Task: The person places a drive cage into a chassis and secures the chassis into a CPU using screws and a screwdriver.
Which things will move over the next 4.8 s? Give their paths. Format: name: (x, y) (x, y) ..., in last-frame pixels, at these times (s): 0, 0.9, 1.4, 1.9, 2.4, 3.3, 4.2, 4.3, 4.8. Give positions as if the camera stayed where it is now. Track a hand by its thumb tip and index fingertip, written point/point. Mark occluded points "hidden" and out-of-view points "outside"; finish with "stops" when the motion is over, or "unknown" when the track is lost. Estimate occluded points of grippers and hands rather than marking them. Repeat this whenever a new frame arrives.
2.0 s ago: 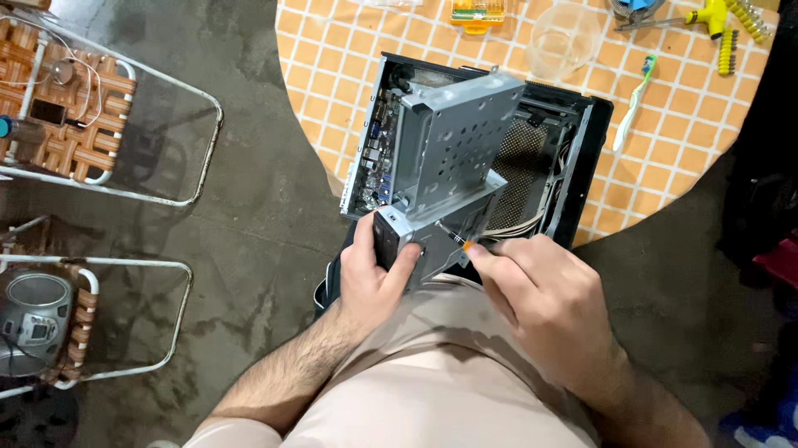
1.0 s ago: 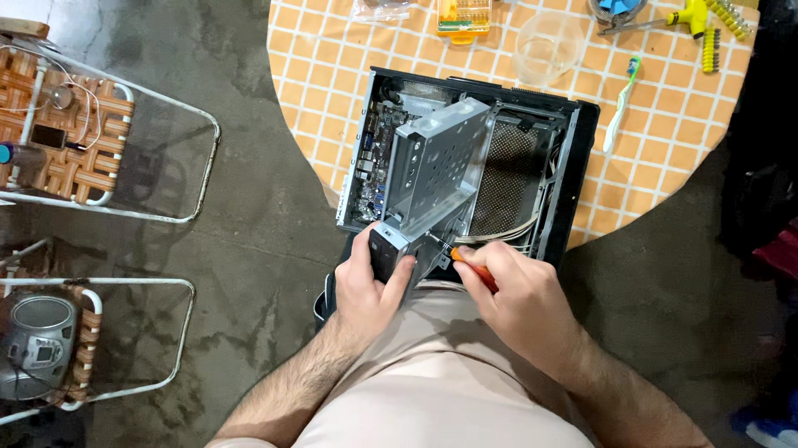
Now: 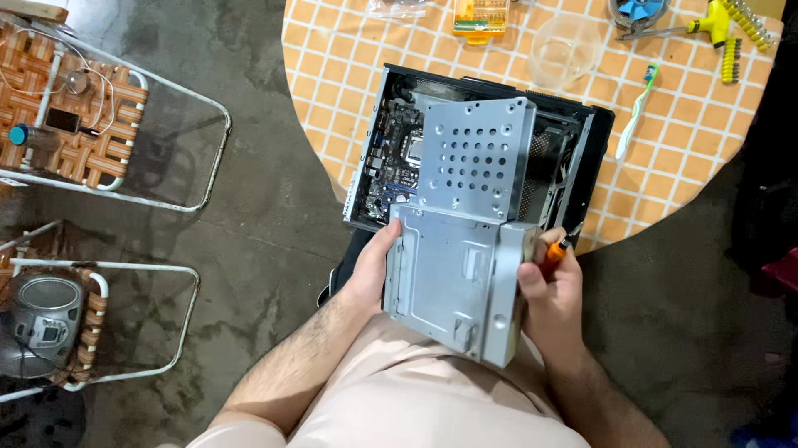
silver metal drive cage: (464, 224) (438, 200) (450, 174) (465, 174) (454, 186) (495, 186) (519, 176) stops
orange-handled screwdriver: (557, 250) (612, 176) (609, 185) stops
left hand: (401, 217)/(418, 231) (394, 207)/(400, 194) (414, 213)/(418, 192) (407, 208)/(423, 196) (406, 197)/(434, 195) (476, 177)/(465, 169) (514, 173)/(489, 154) (514, 177)/(488, 152) (490, 165)/(479, 155)
right hand: (524, 268)/(537, 265) (600, 186)/(617, 185) (532, 234)/(535, 203) (522, 221)/(552, 192) (447, 272)/(451, 267) (502, 231)/(539, 191) (508, 226)/(539, 191) (512, 223)/(538, 188) (562, 223)/(563, 191)

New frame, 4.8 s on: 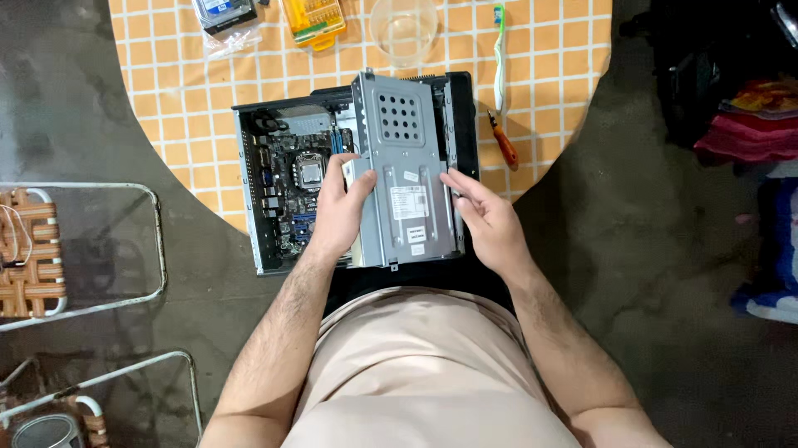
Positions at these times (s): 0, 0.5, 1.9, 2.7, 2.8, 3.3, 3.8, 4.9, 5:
left hand: (370, 173)/(361, 164) (384, 189)/(368, 172) (379, 173)/(374, 172) (390, 180)/(360, 157) (386, 180)/(354, 157) (362, 172)/(363, 155) (381, 219)/(366, 187) (391, 227)/(378, 135) (391, 228)/(378, 135)
right hand: (461, 201)/(451, 169) (452, 208)/(443, 177) (477, 193)/(476, 173) (473, 194)/(481, 176) (472, 195)/(480, 175) (478, 189)/(481, 163) (479, 190)/(481, 163) (477, 190)/(479, 169) (478, 190)/(480, 170)

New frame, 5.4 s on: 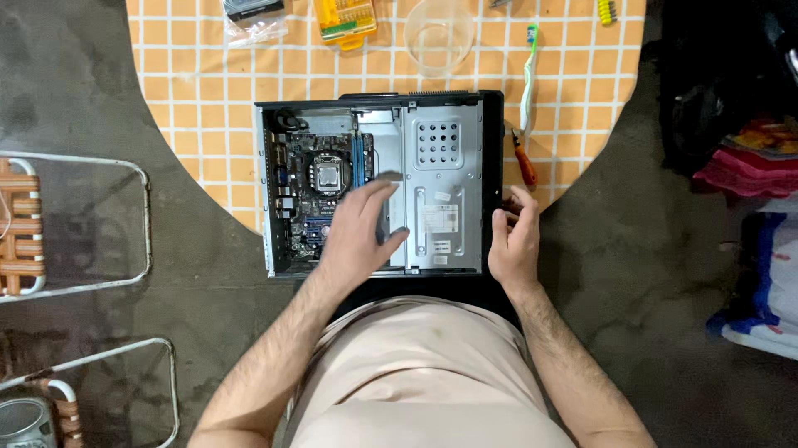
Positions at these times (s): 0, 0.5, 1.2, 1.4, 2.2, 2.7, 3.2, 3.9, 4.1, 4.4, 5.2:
orange-handled screwdriver: (522, 161) (522, 161) (522, 161) (522, 161) (522, 161) (522, 161) (522, 161) (522, 161) (523, 160) (523, 160) (481, 202)
left hand: (407, 239)/(399, 184) (410, 254)/(402, 211) (421, 173)/(422, 162) (425, 173)/(422, 155) (411, 167)/(411, 162) (408, 165)/(399, 145) (428, 169)/(402, 129) (430, 198)/(398, 146) (420, 247)/(415, 212) (396, 259)/(397, 247) (394, 255)/(386, 227)
right hand: (499, 210)/(510, 188) (512, 180)/(514, 176) (484, 172)/(509, 145) (483, 170)/(509, 144) (487, 174)/(512, 146) (488, 171)/(510, 144) (482, 173)/(506, 145) (482, 171)/(505, 145) (515, 163)/(515, 145) (514, 174)/(528, 160) (489, 203)/(479, 201)

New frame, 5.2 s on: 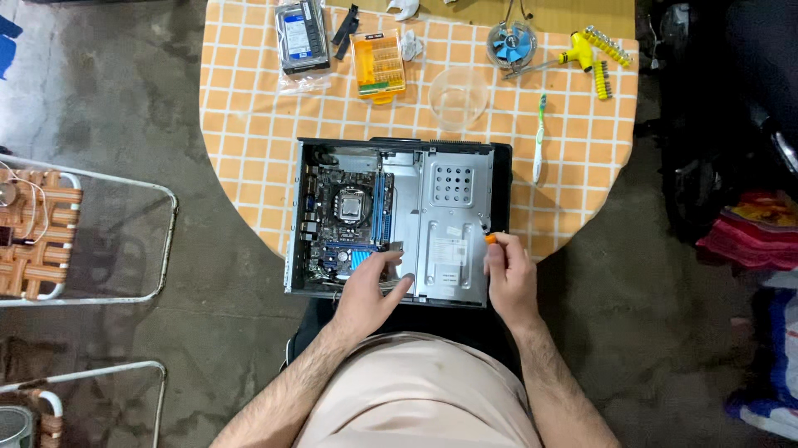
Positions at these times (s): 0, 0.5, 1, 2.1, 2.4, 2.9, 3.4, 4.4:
orange-handled screwdriver: (491, 238) (409, 249) (395, 252) (398, 245) (397, 244) (398, 242) (372, 244) (384, 256)
left hand: (406, 282)/(402, 255) (402, 247)/(407, 266) (392, 259)/(396, 272) (395, 255)/(398, 266) (395, 254)/(399, 264) (395, 252)/(399, 263) (402, 242)/(381, 257) (423, 269)/(394, 267)
right hand: (499, 240)/(489, 239) (412, 256)/(412, 248) (465, 124)/(473, 128) (452, 130)/(452, 138) (454, 131)/(448, 131) (456, 126)/(449, 131) (446, 174)/(442, 174) (466, 259)/(464, 260)

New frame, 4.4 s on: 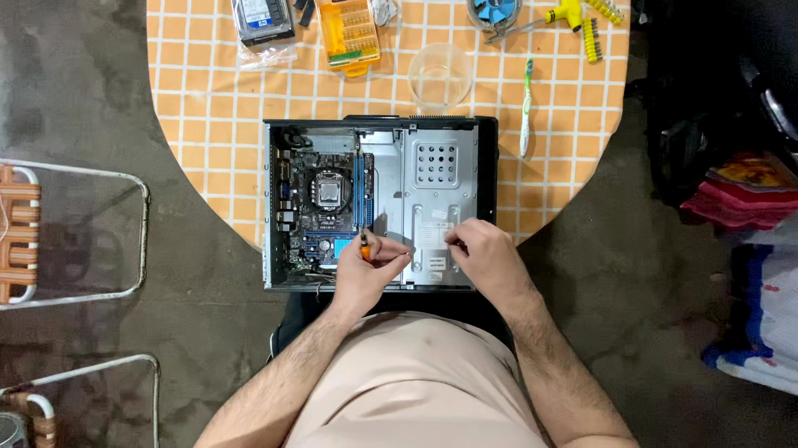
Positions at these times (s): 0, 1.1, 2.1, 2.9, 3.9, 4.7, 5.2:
orange-handled screwdriver: (365, 249) (366, 257) (445, 274) (472, 252) (457, 256) (441, 281) (441, 283)
small metal screw: (410, 254) (406, 257) (401, 256) (412, 257) (424, 272) (409, 267) (411, 276)
left hand: (409, 258)/(377, 258) (406, 257)/(372, 256) (399, 259)/(374, 238) (412, 261)/(403, 252) (427, 271)/(431, 262) (403, 271)/(405, 264) (406, 274)/(411, 272)
right hand: (453, 244)/(451, 245) (374, 288)/(377, 282) (444, 279)/(435, 271) (466, 259)/(467, 249) (428, 268)/(428, 264) (434, 285)/(434, 271) (440, 282)/(430, 281)

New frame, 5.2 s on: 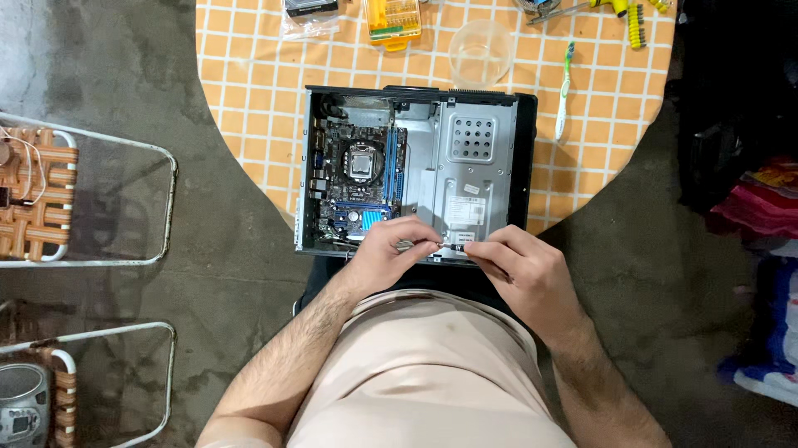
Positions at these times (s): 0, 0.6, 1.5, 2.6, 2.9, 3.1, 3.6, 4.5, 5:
orange-handled screwdriver: (474, 251) (477, 246) (507, 110) (494, 90) (491, 91) (490, 93) (482, 85) hidden hidden
small metal screw: (443, 245) (443, 236) hidden (453, 100) (453, 99) (453, 101) (454, 93) hidden hidden
left hand: (437, 244)/(443, 241) (436, 234)/(445, 232) (451, 148)/(436, 116) (448, 170)/(440, 120) stops
right hand: (472, 251)/(463, 249) (472, 251)/(466, 241) (498, 111)/(503, 102) (478, 85)/(487, 86) (476, 84)/(484, 85) (473, 90)/(481, 90) (465, 85)/(469, 68) (474, 86)/(479, 93) (471, 78)/(478, 85)

